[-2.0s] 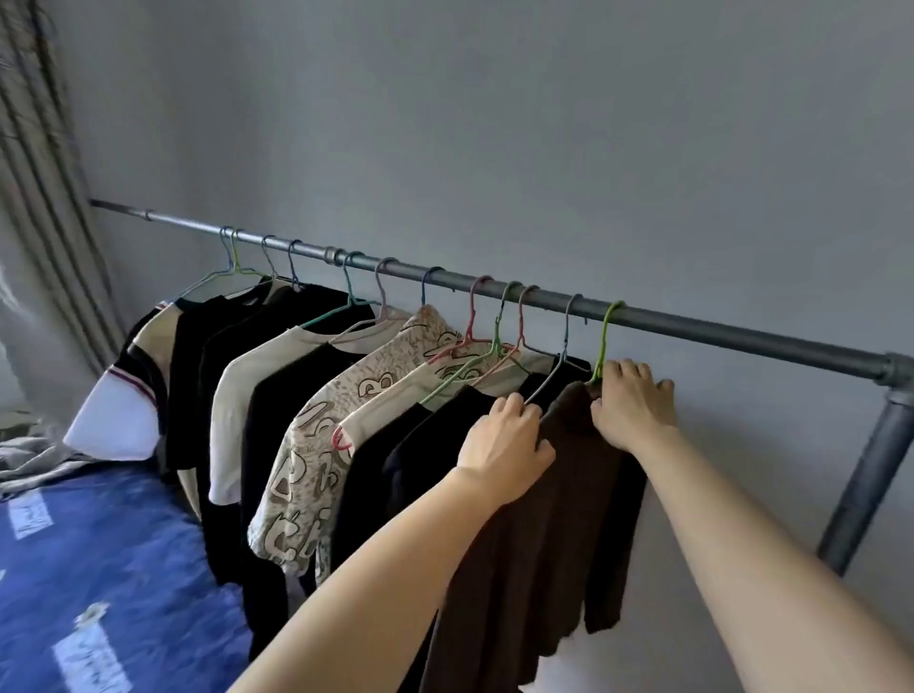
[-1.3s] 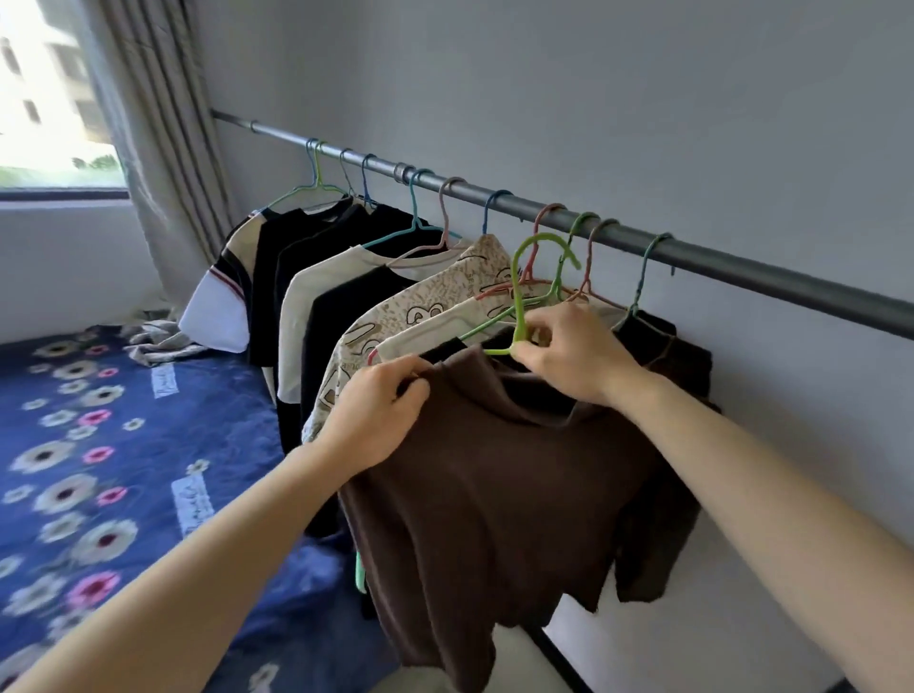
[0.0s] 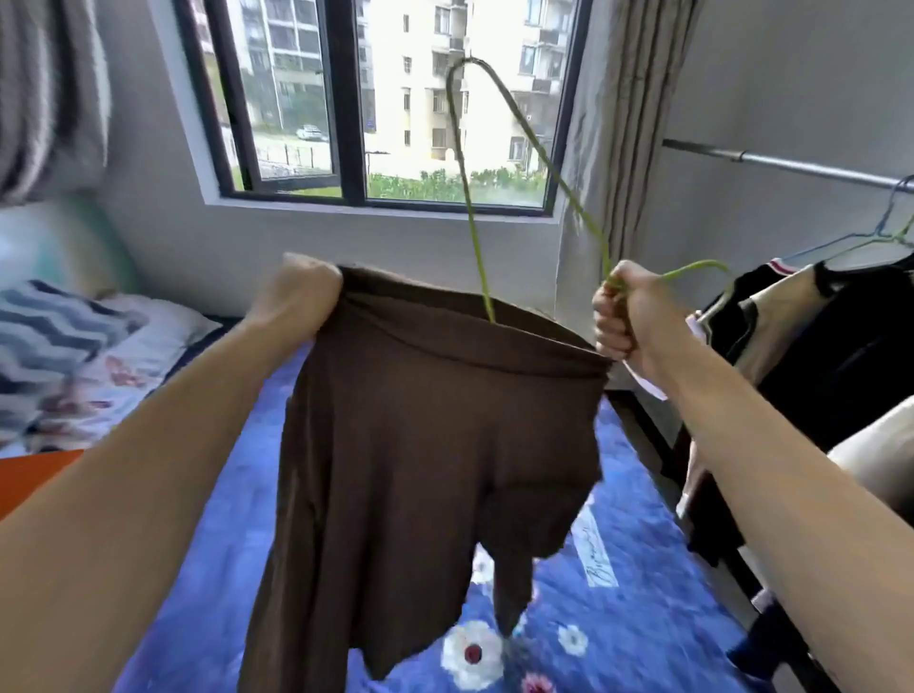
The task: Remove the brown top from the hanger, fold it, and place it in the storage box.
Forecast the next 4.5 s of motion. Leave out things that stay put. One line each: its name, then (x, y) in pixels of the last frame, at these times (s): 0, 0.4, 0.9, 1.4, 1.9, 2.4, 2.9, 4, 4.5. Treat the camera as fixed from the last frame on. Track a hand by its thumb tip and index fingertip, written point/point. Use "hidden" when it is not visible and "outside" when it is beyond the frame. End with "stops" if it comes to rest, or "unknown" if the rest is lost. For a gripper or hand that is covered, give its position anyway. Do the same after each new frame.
brown long-sleeved top: (421, 457) (391, 364) (394, 459) (395, 441) (319, 396) (279, 366) (298, 400) (301, 387) (324, 397)
lime green wire hanger: (550, 264) (491, 253) (529, 505) (537, 535) stops
left hand: (342, 275)/(347, 299) (386, 252)/(390, 274) (372, 436)/(381, 440) (393, 413)/(401, 428) (282, 336)/(279, 356) (230, 384)/(245, 380) (298, 296)/(300, 308) (227, 299)/(217, 304) (212, 340)/(230, 360)
right hand: (602, 282)/(606, 306) (498, 269)/(481, 282) (524, 456)/(521, 456) (442, 510)/(456, 473) (388, 345)/(387, 357) (330, 299)/(321, 295) (355, 302)/(351, 300) (407, 343)/(411, 330) (451, 343)/(454, 344)

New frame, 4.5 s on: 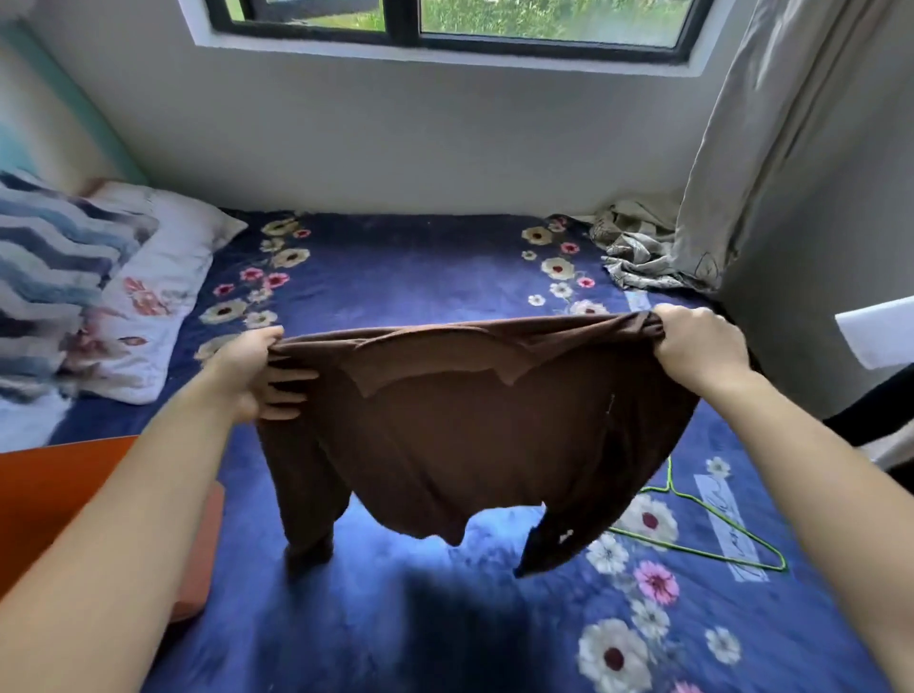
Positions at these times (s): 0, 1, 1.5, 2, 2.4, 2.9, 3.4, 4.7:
brown long-sleeved top: (471, 421) (446, 440) (451, 462) (455, 485) (457, 485) (456, 489) (456, 479) (448, 476)
left hand: (286, 329)/(317, 358) (355, 521)/(357, 538) (359, 577)/(360, 595) (361, 554)/(344, 573) (349, 559)/(322, 558) (386, 388)/(374, 394) (391, 393)/(384, 402) (540, 519)/(536, 494)
right hand: (665, 333)/(661, 330) (563, 521)/(551, 490) (494, 560)/(494, 576) (539, 541)/(536, 570) (567, 551)/(583, 552) (515, 396)/(533, 395) (522, 392)/(520, 392) (627, 410)/(636, 414)

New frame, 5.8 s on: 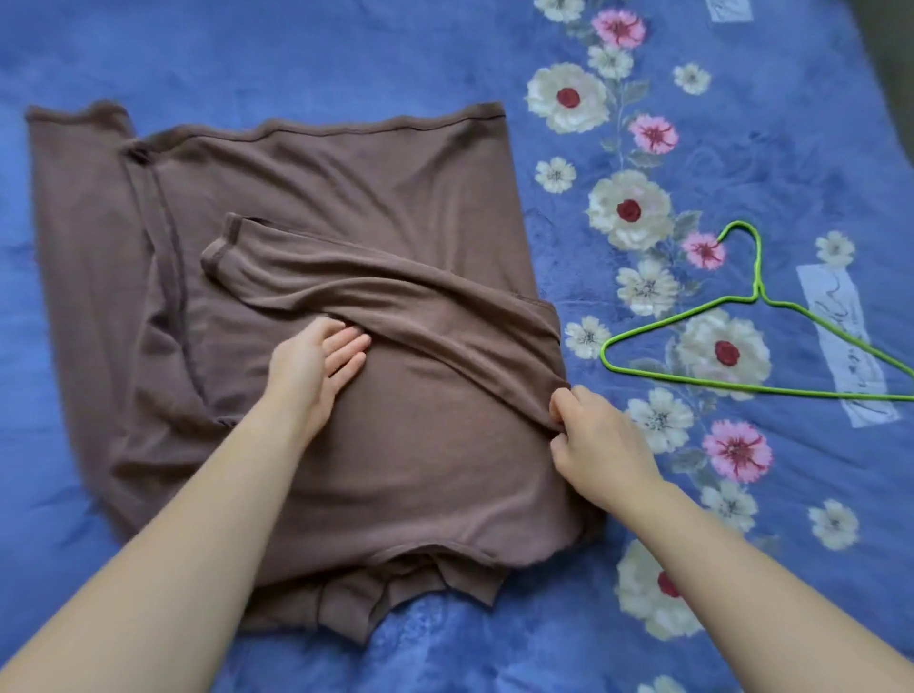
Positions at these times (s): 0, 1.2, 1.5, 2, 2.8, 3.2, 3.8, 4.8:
brown long-sleeved top: (357, 364) (348, 357) (349, 350) (312, 348) (313, 356) (326, 352) (339, 366) (354, 407)
left hand: (340, 328)/(350, 323) (157, 254)/(119, 228) (102, 287)/(100, 295) (201, 249)/(208, 222) (137, 527)/(145, 447) (141, 546)/(198, 476) (203, 593)/(197, 597) outside/(301, 576)
right hand: (559, 430)/(558, 416) (478, 304)/(510, 274) (298, 365)/(294, 316) (319, 298)/(300, 286) (382, 175)/(368, 173) (414, 192)/(409, 178) (551, 504)/(543, 544) (575, 608)/(569, 498)

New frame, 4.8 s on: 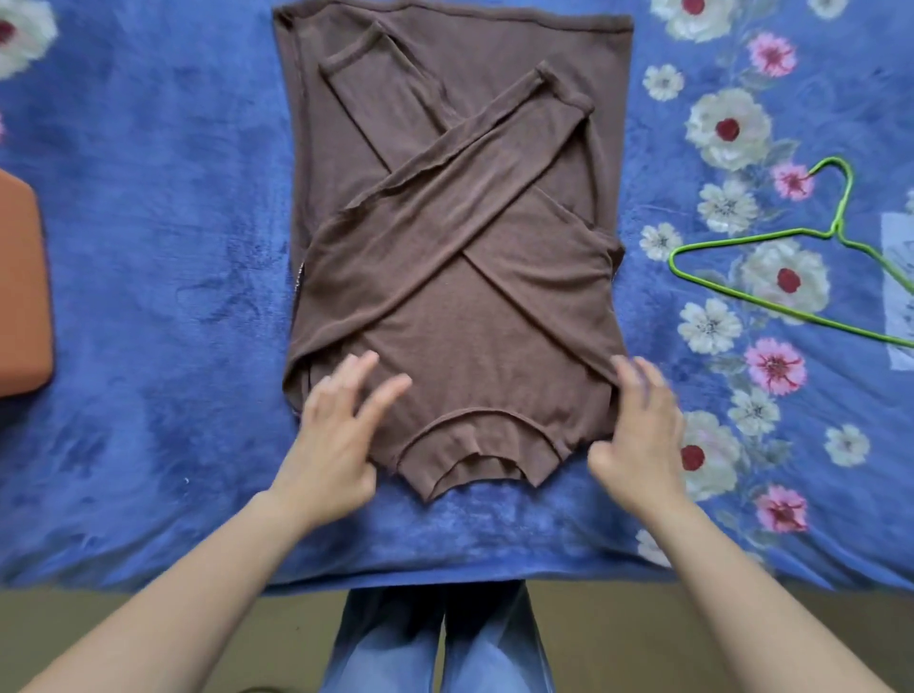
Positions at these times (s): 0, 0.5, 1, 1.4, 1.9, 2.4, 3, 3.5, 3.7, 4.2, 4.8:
brown long-sleeved top: (457, 250) (459, 225) (471, 250) (470, 206) (466, 210) (468, 215) (467, 207) (468, 195) (463, 265) (465, 284) (441, 277)
left hand: (347, 467)/(396, 375) (350, 387)/(405, 364) (346, 361)/(334, 385) (348, 71)/(352, 88) (346, 98)/(340, 106) (408, 88)/(399, 82) (361, 214)/(339, 178) (272, 253)/(281, 256) (240, 314)/(240, 325) (534, 418)/(520, 340) (534, 337)/(529, 295)
right hand: (608, 449)/(622, 362) (607, 373)/(557, 326) (653, 367)/(586, 392) (626, 133)/(621, 121) (587, 131)/(586, 136) (539, 103)/(545, 113) (572, 228)/(582, 195) (603, 263)/(611, 254) (616, 341)/(620, 331) (630, 286)/(627, 304) (552, 191)/(565, 166)

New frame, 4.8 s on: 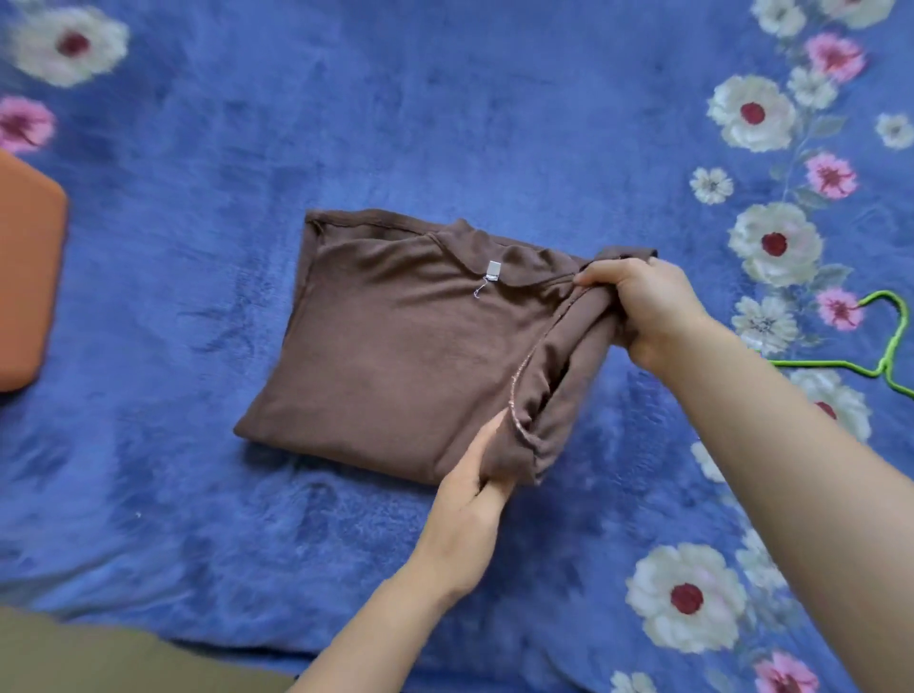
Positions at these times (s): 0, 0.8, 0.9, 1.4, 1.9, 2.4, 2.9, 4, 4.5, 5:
brown long-sleeved top: (436, 357) (368, 343) (365, 337) (368, 336) (342, 363) (379, 327) (382, 329) (388, 329) (203, 351) outside
left hand: (523, 446)/(526, 396) (265, 412)/(252, 414) (253, 408)/(224, 395) (265, 397)/(249, 328) (248, 372)/(237, 394) (305, 287)/(283, 317) (272, 338)/(262, 368) (284, 267)/(295, 307) outside/(23, 299) outside
right hand: (571, 286)/(588, 263) (373, 398)/(387, 344) (386, 382)/(397, 334) (420, 460)/(392, 395) (410, 434)/(403, 440) (441, 291)/(448, 329) (473, 309)/(488, 339) (449, 298)/(456, 339) (272, 308)/(290, 313) outside

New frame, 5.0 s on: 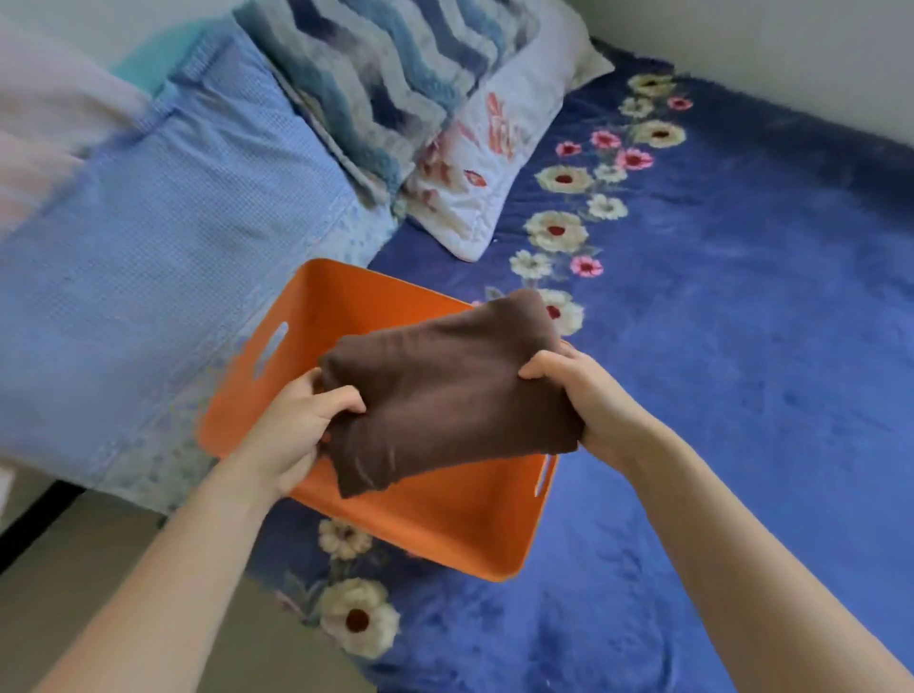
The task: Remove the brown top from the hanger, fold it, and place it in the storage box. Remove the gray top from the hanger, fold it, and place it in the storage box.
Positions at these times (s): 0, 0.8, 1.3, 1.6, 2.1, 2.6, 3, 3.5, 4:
brown long-sleeved top: (450, 393) (349, 389) (356, 396) (356, 396) hidden hidden hidden hidden hidden
left hand: (376, 401)/(376, 382) (361, 446)/(346, 397) (385, 416)/(381, 387) (559, 566)/(560, 524) outside unknown
right hand: (513, 372)/(508, 362) (378, 388)/(357, 352) (424, 418)/(422, 384) (663, 619)/(663, 568) unknown

